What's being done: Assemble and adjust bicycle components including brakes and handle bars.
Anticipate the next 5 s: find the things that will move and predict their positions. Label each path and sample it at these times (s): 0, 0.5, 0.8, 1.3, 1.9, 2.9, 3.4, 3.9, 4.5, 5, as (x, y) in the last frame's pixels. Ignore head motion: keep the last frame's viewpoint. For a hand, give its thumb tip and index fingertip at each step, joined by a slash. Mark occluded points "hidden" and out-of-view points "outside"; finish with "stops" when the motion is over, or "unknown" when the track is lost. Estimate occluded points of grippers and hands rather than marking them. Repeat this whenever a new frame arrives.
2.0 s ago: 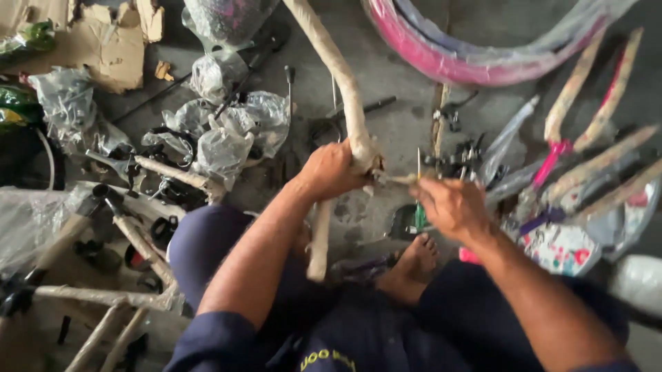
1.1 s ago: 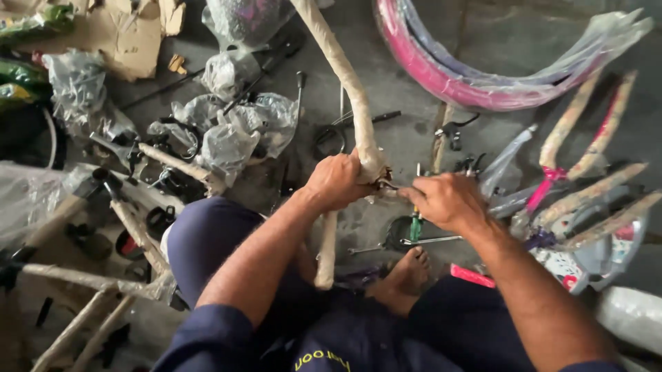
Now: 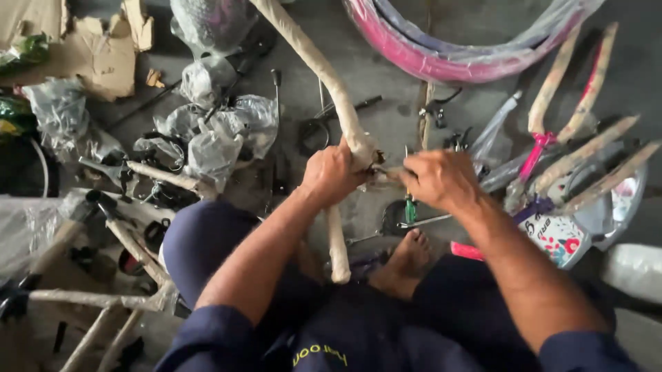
paper-wrapped handlebar with stem: (361, 153) (356, 165) (357, 167) (377, 148) (452, 210) (400, 177) (418, 163) (404, 178) (399, 137) (448, 168)
silver wrench: (388, 173) (380, 184) (385, 181) (335, 227) stops
left hand: (372, 184)/(349, 157) (371, 188)/(347, 160) (372, 187)/(350, 171) (391, 166)/(387, 159) (366, 231)/(357, 212) (372, 202)/(368, 195) (361, 164)/(353, 156) (371, 175)/(369, 170) (419, 199)/(411, 179) (270, 226)/(244, 194)
right hand: (390, 182)/(411, 184) (383, 183)/(391, 187) (383, 193)/(391, 192) (387, 202)/(397, 164) (468, 141)/(461, 147) (397, 145)/(398, 148) (431, 104)/(426, 111) (410, 122)/(406, 139) (431, 138)/(402, 137) (450, 179)/(444, 153)

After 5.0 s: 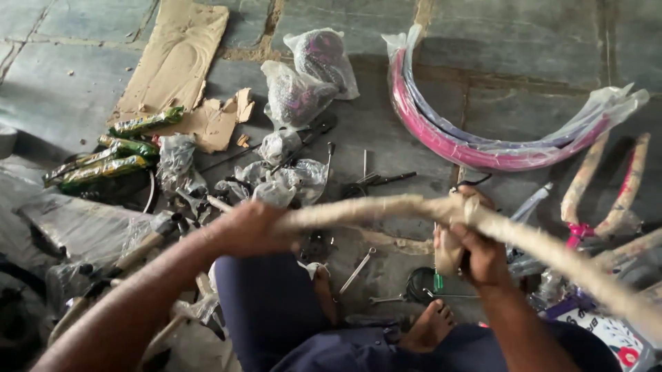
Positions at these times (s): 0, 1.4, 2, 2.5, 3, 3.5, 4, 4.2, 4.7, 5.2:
paper-wrapped handlebar with stem: (450, 212) (437, 169) (492, 194) (501, 178) (504, 183) (506, 183) (494, 179) (467, 162) (444, 160) (399, 155)
left hand: (300, 241)/(287, 216) (379, 193)/(384, 166) outside outside outside outside/(520, 2) (517, 26)/(495, 44) (502, 40)/(489, 33) outside (487, 53)/(484, 16)
right hand: (451, 220)/(449, 201) (454, 197)/(435, 156) (453, 208)/(436, 166) (488, 215)/(472, 175) (509, 201)/(490, 146) (514, 213)/(498, 151) (491, 206)/(496, 158) (479, 199)/(479, 151) (464, 197)/(434, 166) (449, 149)/(390, 137)

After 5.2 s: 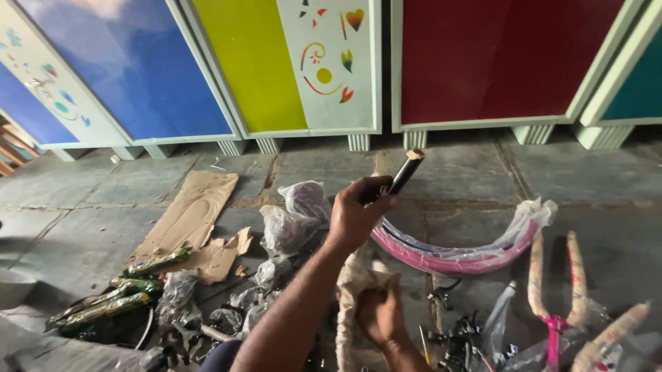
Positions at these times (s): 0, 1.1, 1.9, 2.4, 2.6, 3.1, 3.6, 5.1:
paper-wrapped handlebar with stem: (357, 279) (367, 284) (376, 296) (401, 290) (419, 291) (452, 279) (410, 306) outside
left hand: (394, 202)/(388, 182) (323, 173)/(332, 178) (247, 264)/(239, 259) (366, 197)/(357, 188) unknown
right hand: (402, 273)/(355, 267) (387, 277)/(374, 277) (392, 286)/(384, 285) (355, 318)/(354, 310) (362, 338)/(360, 331) (378, 352)/(372, 351) (407, 297)/(414, 288) (406, 371)/(396, 345)

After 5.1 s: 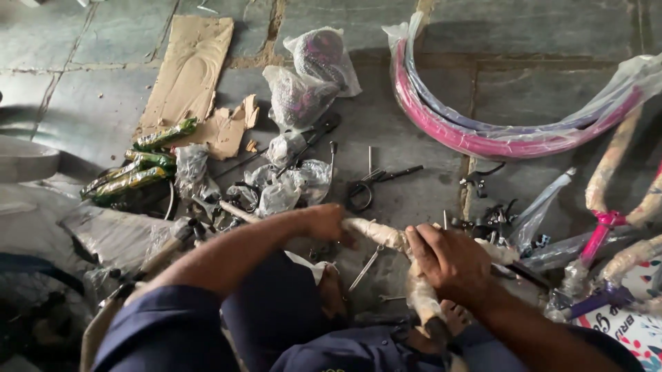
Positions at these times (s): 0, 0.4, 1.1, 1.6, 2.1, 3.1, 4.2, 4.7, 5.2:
paper-wrapped handlebar with stem: (414, 253) (417, 246) (416, 244) (468, 209) (445, 221) (454, 220) (451, 205) (442, 225) (468, 211)
left hand: (355, 245)/(343, 233) (365, 205)/(353, 203) (373, 227)/(364, 210) (365, 169)/(357, 156) (347, 150)/(349, 154) (349, 157)/(350, 147) (330, 177)/(343, 157) (324, 157)/(325, 153) (355, 171)/(357, 136)
right hand: (419, 250)/(411, 227) (420, 248)/(424, 214) (426, 237)/(416, 211) (451, 193)/(477, 174) (438, 198)/(463, 176) (440, 201)/(458, 179) (442, 210)/(456, 188) (442, 215)/(455, 194) (442, 207)/(451, 187)

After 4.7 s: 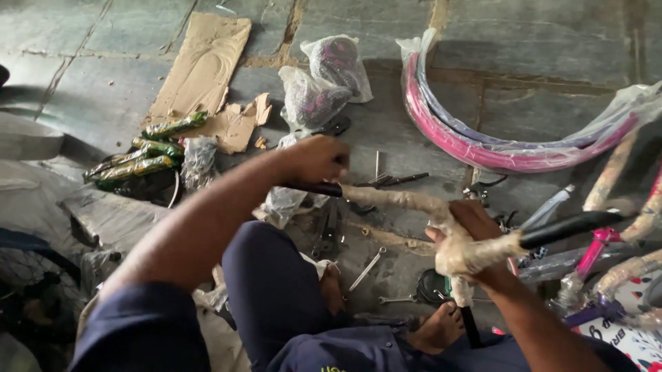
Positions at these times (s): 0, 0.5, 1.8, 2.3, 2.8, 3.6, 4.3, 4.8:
paper-wrapped handlebar with stem: (453, 240) (482, 228) (463, 237) (455, 227) (506, 204) (328, 146) (311, 149) (311, 149)
left hand: (340, 162)/(341, 158) (377, 180)/(381, 145) (369, 153)/(368, 126) (421, 167)/(414, 163) (428, 274)/(424, 251) (330, 212)/(322, 204) (286, 196)/(279, 189) (293, 279)/(288, 265)
right hand: (454, 230)/(468, 211) (457, 222)/(468, 204) (432, 226)/(440, 211) (453, 207)/(466, 194) (527, 198)/(517, 198) outside (569, 343)/(546, 325) unknown

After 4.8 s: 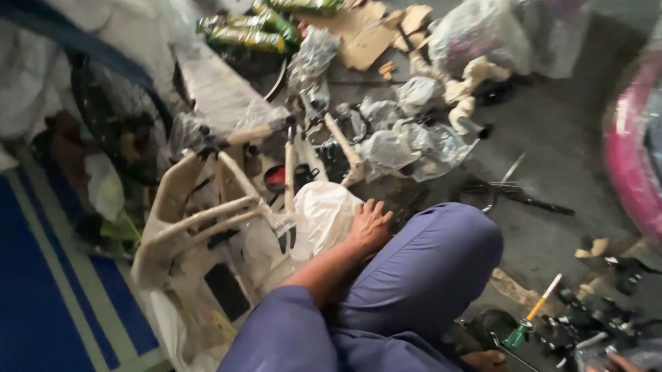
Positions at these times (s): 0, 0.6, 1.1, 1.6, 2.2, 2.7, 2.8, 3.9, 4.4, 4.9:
paper-wrapped handlebar with stem: (356, 170) (375, 167) (368, 186) (370, 187) (380, 195) (378, 196) (377, 196) (338, 193) (370, 170) (611, 270)
white plastic sack: (326, 214) (326, 214) (326, 214) (326, 214) (343, 291) (303, 317) stops
left hand: (389, 230)/(390, 214) (390, 170)/(369, 162) (373, 179)/(349, 179) (370, 195)/(341, 191) (359, 267)/(355, 269) (342, 290)/(336, 275) (344, 284)/(336, 266) (274, 130)/(279, 120) (151, 36)/(185, 41) unknown

